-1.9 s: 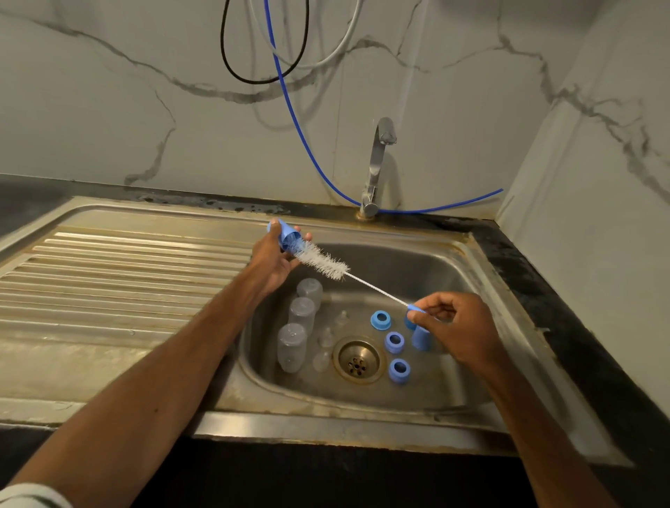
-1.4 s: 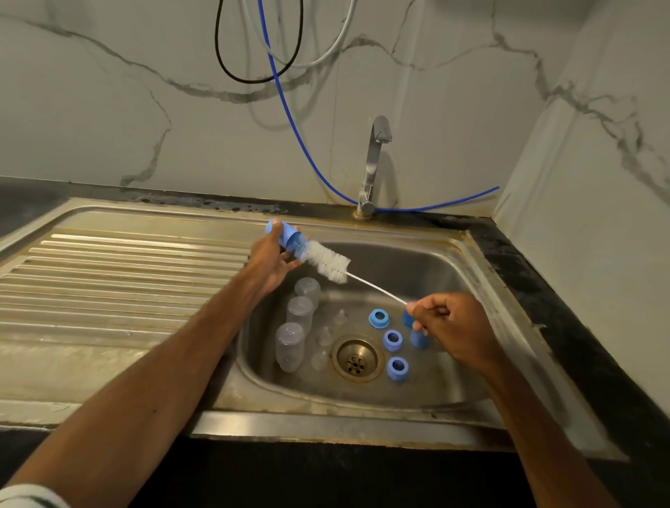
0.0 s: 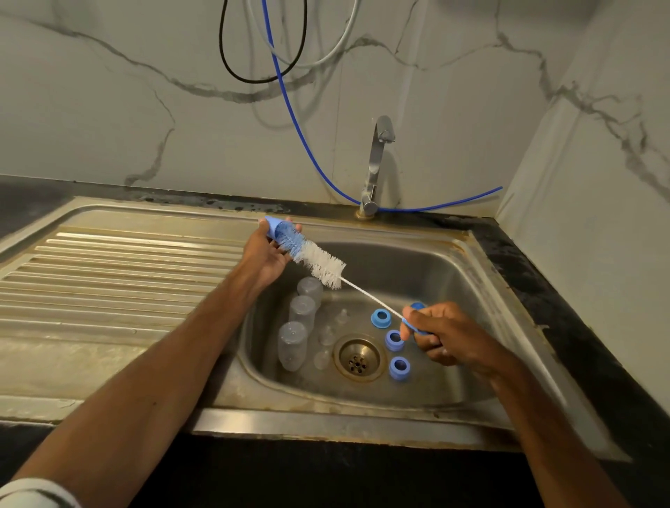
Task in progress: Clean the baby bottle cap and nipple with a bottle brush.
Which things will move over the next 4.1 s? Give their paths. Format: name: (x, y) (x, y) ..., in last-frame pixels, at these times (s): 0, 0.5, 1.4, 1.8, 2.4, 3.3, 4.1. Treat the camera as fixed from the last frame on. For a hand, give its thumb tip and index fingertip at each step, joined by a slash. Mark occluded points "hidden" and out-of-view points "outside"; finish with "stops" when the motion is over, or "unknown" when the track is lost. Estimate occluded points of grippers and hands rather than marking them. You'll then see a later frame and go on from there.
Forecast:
blue and white bottle brush: (332, 272) (338, 258) (349, 254) (352, 235) (353, 228) (348, 233) (352, 241)
light blue bottle cap: (280, 230) (291, 229) (296, 228) (303, 231) (334, 238) (337, 247) (329, 241)
left hand: (266, 220)/(288, 227) (280, 218)/(301, 230) (290, 216)/(305, 226) (303, 220)/(310, 225) (330, 229)/(334, 228) (337, 234)/(341, 238) (327, 230)/(334, 233)
right hand: (405, 308)/(404, 339) (401, 305)/(399, 319) (417, 304)/(415, 308) (414, 289)/(410, 301) (396, 296)/(386, 316) (388, 309)/(381, 323) (390, 319)/(384, 331)

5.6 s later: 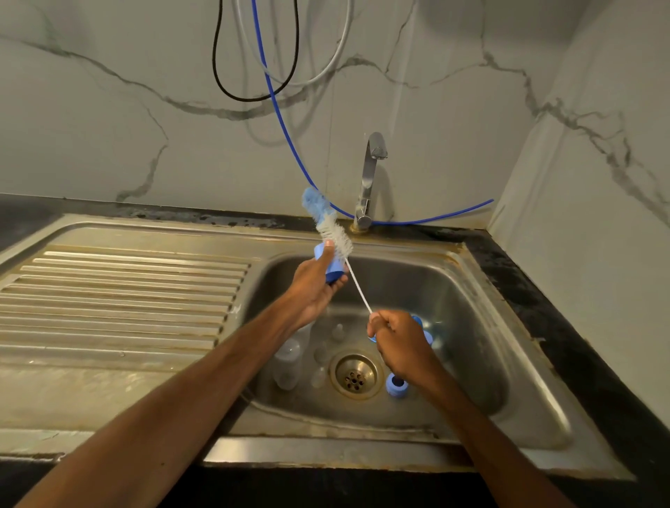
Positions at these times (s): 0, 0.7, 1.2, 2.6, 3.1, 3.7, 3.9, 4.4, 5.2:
blue and white bottle brush: (341, 246) (345, 249) (344, 268) (339, 260) (341, 254) (350, 247) (338, 255) (376, 236) (395, 218)
light blue bottle cap: (332, 264) (333, 266) (320, 255) (315, 256) (322, 258) (335, 256) (319, 259) (390, 322) (433, 381)
left hand: (332, 246)/(340, 257) (324, 254)/(333, 256) (315, 243)/(322, 249) (315, 238)/(327, 246) (324, 242)/(329, 244) (324, 242)/(343, 250) (310, 243)/(330, 249) (401, 324)/(395, 310) (430, 384)/(430, 369)
right hand: (378, 320)/(372, 338) (380, 326)/(374, 342) (386, 341)/(383, 359) (379, 332)/(377, 352) (378, 332)/(376, 349) (380, 326)/(378, 340) (379, 330)/(377, 346) (421, 298)/(421, 319) (442, 287)/(439, 310)

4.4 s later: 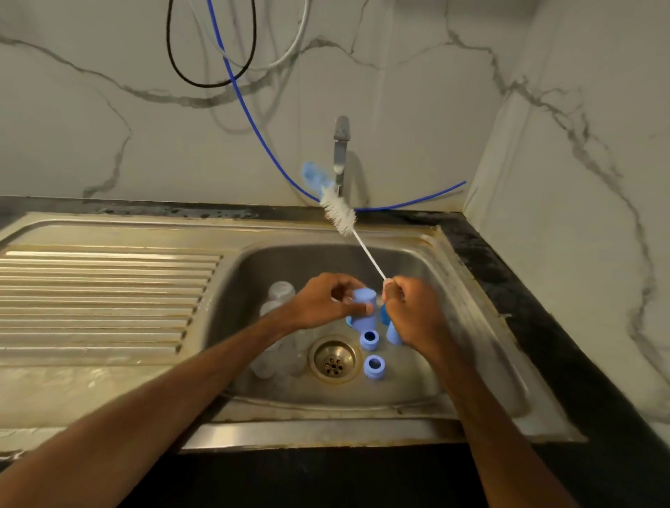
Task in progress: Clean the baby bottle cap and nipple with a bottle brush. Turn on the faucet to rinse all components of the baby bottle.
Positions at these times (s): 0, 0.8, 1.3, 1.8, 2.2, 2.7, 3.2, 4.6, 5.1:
blue and white bottle brush: (345, 221) (362, 202) (331, 237) (307, 223) (324, 219) stops
light blue bottle cap: (362, 306) (409, 361) (405, 366) stops
clear baby bottle: (282, 293) (282, 293) (282, 293) (282, 293) (282, 293) (282, 293) (278, 296) (331, 251) (328, 253)
chrome faucet handle: (337, 208) (337, 208) (337, 208) (337, 208) (337, 208) (337, 208) (337, 208) (330, 196) (332, 205)
left hand: (372, 307)/(367, 294) (405, 365)/(406, 350) (368, 320)/(375, 304) (283, 265)/(293, 262) (278, 255)/(285, 245) (279, 252)/(286, 244) (268, 253)/(274, 246) (298, 216)/(326, 183) (295, 247)/(301, 215)
right hand: (390, 280)/(391, 302) (409, 269)/(407, 291) (396, 279)/(388, 280) (372, 236)/(363, 232) (380, 221)/(377, 219) (358, 223)/(355, 220) (292, 302)/(274, 282) (321, 267)/(335, 244) (317, 264)/(336, 239)

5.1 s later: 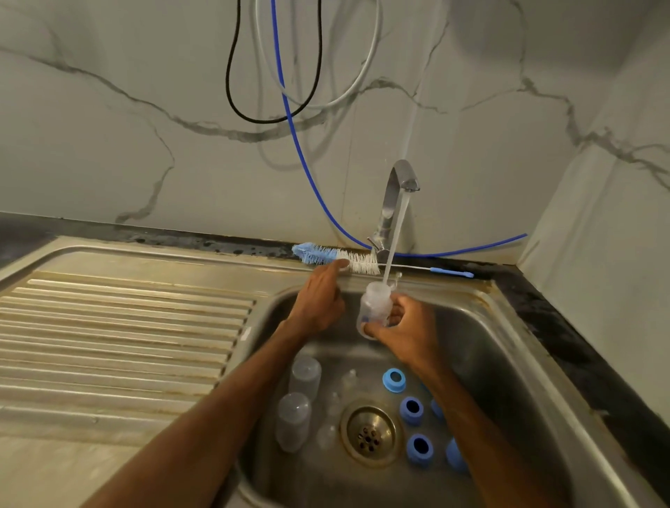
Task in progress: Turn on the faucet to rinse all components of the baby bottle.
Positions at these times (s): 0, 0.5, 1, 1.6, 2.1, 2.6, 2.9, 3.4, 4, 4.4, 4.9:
clear baby bottle: (375, 309) (366, 315) (367, 322) (375, 319) (363, 331) (371, 312) (362, 327) (377, 316) (371, 327) (368, 321) (366, 322)
left hand: (335, 296)/(344, 260) (362, 281)/(377, 294) (357, 286)/(364, 304) (353, 291)/(362, 299) (358, 287)/(370, 298) (352, 290)/(362, 307) (351, 290)/(361, 304) (356, 292)/(364, 305) (358, 291)/(367, 308) (356, 297)/(366, 317) (361, 297)/(368, 313)
right hand: (362, 321)/(383, 292) (365, 302)/(375, 297) (369, 316)/(370, 314) (362, 329)/(378, 294) (358, 329)/(370, 314) (380, 301)/(357, 326) (360, 324)/(366, 314) (365, 330)/(381, 292) (361, 336)/(378, 296) (371, 305)/(359, 327) (368, 316)/(366, 314)

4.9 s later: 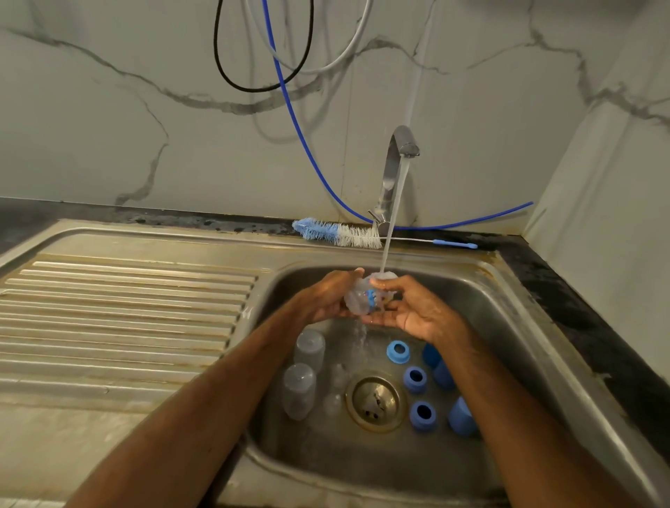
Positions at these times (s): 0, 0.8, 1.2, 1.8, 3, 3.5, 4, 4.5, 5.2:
clear baby bottle: (368, 294) (397, 283) (398, 276) (384, 274) (366, 270) (383, 272) (385, 268) (381, 268) (378, 270)
left hand: (363, 270)/(370, 286) (396, 262)/(400, 266) (390, 251)/(400, 257) (375, 244)/(377, 256) (379, 260)/(369, 246) (384, 259)/(386, 249) (384, 256)/(386, 243) (389, 251)/(384, 244) (376, 267)/(375, 241)
right hand: (369, 288)/(367, 287) (412, 278)/(382, 298) (407, 261)/(381, 279) (395, 266)/(371, 273) (380, 260)/(364, 271) (399, 241)/(363, 262) (402, 260)/(372, 268) (398, 252)/(367, 264) (389, 250)/(365, 263)

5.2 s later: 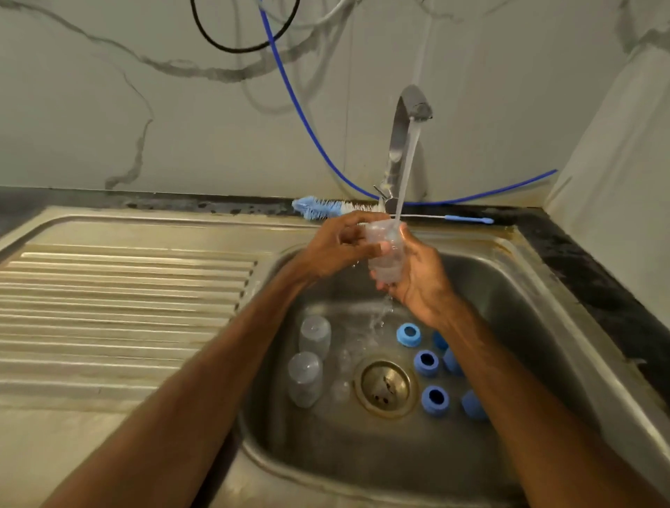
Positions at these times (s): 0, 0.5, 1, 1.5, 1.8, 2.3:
clear baby bottle: (385, 250) (380, 220) (406, 183) (388, 179) (391, 183) (277, 193)
left hand: (384, 248)/(382, 219) (376, 239)/(371, 219) (379, 215)/(389, 203) (369, 212)/(362, 216) (389, 190)/(387, 203) (299, 213)/(282, 209)
right hand: (398, 229)/(372, 244) (373, 243)/(384, 227) (381, 219)/(406, 203) (389, 188)/(403, 202) (410, 196)/(386, 207) (326, 226)/(317, 257)

